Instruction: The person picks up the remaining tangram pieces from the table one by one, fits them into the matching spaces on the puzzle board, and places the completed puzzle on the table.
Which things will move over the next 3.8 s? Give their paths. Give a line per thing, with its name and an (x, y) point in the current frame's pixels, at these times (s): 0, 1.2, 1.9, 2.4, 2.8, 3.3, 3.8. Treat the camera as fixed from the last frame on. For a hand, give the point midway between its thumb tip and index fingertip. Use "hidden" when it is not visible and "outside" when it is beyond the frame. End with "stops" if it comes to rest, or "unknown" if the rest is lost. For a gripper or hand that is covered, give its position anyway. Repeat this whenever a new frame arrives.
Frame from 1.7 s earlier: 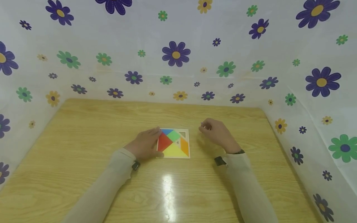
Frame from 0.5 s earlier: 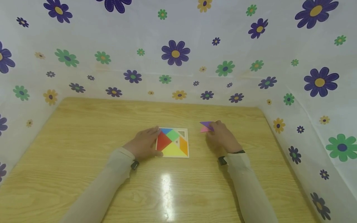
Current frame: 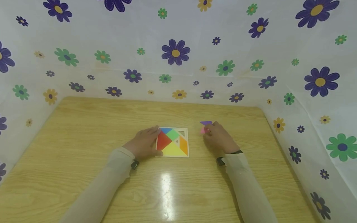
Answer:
small pink tangram triangle: (203, 131) (197, 140) (198, 140) (200, 137) stops
right hand: (205, 133) (201, 139) (201, 139) (202, 139) (202, 139) (202, 139) (205, 142)

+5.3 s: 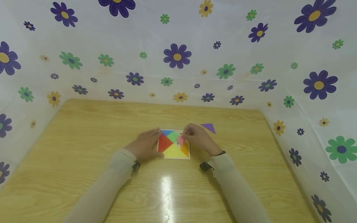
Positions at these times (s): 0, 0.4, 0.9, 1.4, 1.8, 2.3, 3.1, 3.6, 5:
right hand: (184, 135) (181, 137) (180, 139) (181, 138) (200, 131) (211, 130) (209, 135) stops

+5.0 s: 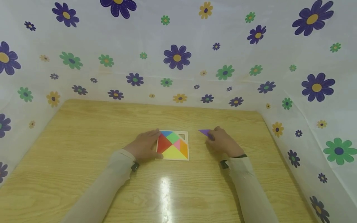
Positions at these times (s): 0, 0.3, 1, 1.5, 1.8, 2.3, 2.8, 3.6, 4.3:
purple tangram triangle: (207, 133) (206, 135) (204, 140) (203, 144) (202, 146) (198, 141) (185, 134) stops
right hand: (208, 138) (207, 141) (206, 141) (205, 145) (204, 147) (201, 139) (188, 132) stops

